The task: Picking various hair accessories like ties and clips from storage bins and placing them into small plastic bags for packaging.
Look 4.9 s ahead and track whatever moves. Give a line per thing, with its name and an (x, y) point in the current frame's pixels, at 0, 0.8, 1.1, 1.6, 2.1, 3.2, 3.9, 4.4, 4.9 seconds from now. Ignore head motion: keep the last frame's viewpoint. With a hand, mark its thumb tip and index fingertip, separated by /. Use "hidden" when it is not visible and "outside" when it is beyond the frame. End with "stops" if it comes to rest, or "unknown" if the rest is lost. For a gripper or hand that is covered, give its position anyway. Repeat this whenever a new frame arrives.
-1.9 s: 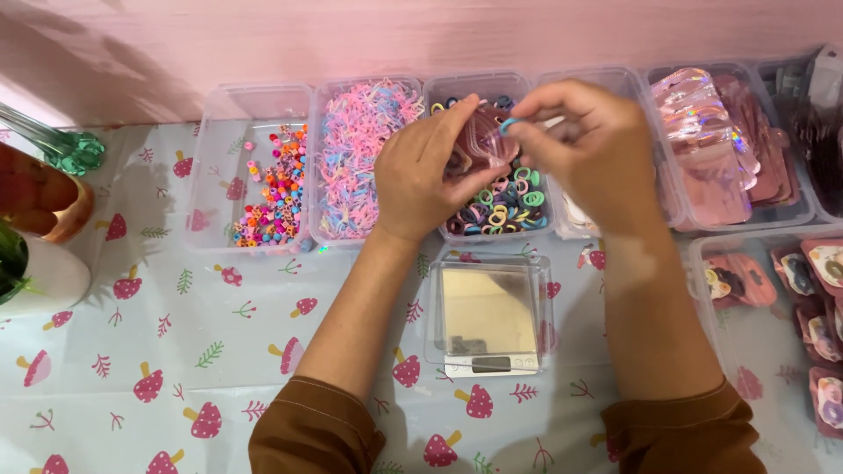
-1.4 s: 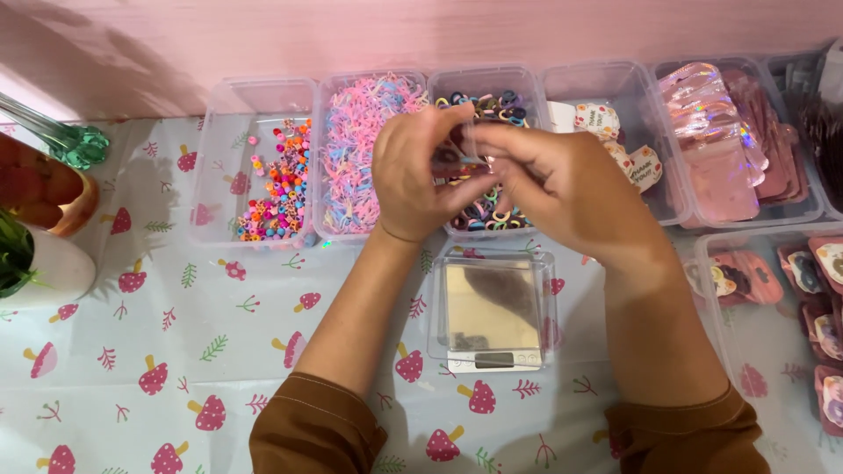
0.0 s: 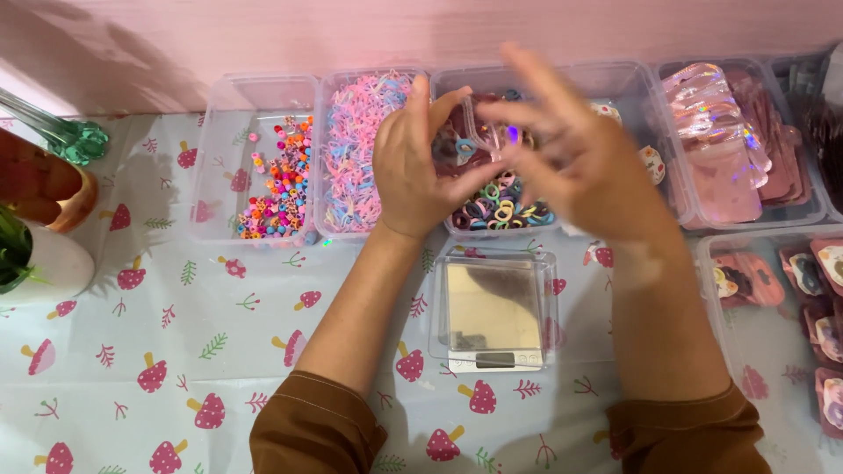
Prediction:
small pink zip pouch: (469, 140) (483, 126) (484, 131) (490, 138) (479, 129) (482, 136) (479, 132) (486, 143) (479, 126)
pale yellow hair tie: hidden (530, 111) (504, 121) (477, 145) (477, 135) (478, 135) hidden hidden hidden
left hand: (511, 162)/(420, 84) (512, 154)/(463, 86) (515, 161)/(470, 91) (513, 164)/(487, 95) (514, 153)/(463, 89) (503, 149)/(476, 105) (504, 146)/(466, 97) (517, 166)/(480, 107) (493, 140)/(469, 106)
right hand: (508, 147)/(515, 48) (527, 116)/(520, 108) (511, 125)/(516, 125) (519, 152)/(481, 136) (514, 161)/(505, 157) (539, 108)/(525, 104) (506, 159)/(504, 165) (519, 122)/(528, 109) (511, 160)/(501, 166)

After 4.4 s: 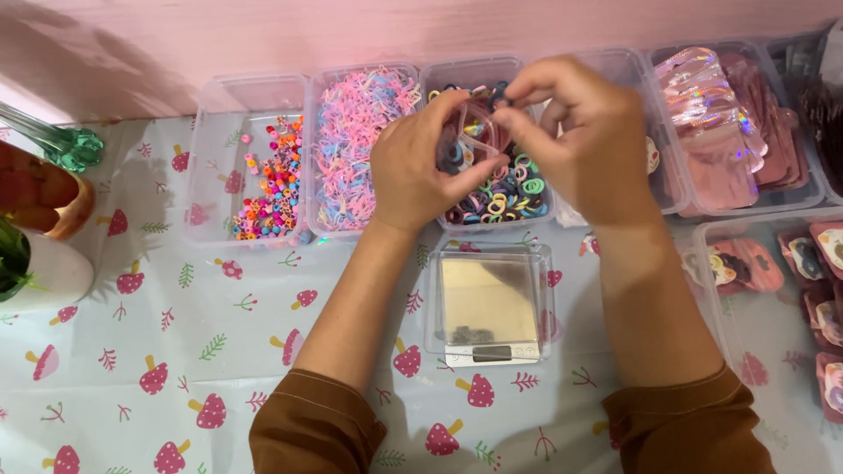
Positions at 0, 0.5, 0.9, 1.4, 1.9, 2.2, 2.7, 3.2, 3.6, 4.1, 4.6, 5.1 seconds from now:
small pink zip pouch: (473, 136) (465, 119) (468, 120) (471, 137) (469, 127) (468, 126) (471, 127) (472, 128) (473, 138) (458, 119) (456, 119) (475, 140)
mint green hair tie: hidden hidden hidden (485, 105) (460, 123) (459, 126) (461, 126) (462, 127) (469, 133) (448, 118) (447, 118) (471, 135)
olive hair tie: hidden hidden hidden hidden hidden hidden hidden (511, 122) (493, 104) hidden hidden hidden
left hand: (505, 158)/(465, 100) (479, 132)/(454, 99) (490, 135)/(452, 96) (508, 163)/(465, 100) (497, 143)/(457, 98) (498, 145)/(455, 97) (502, 148)/(458, 97) (503, 149)/(459, 99) (507, 162)/(464, 102) (491, 136)/(444, 95) (487, 135)/(440, 92) (508, 168)/(470, 104)
right hand: (503, 113)/(511, 99) (501, 152)/(491, 158) (499, 152)/(497, 151) (490, 114)/(495, 109) (515, 134)/(504, 132) (497, 162)/(497, 164) (509, 144)/(501, 131) (512, 129)/(517, 118) (512, 96)/(522, 97) (528, 102)/(507, 99) (493, 153)/(488, 156) (506, 102)/(495, 94)

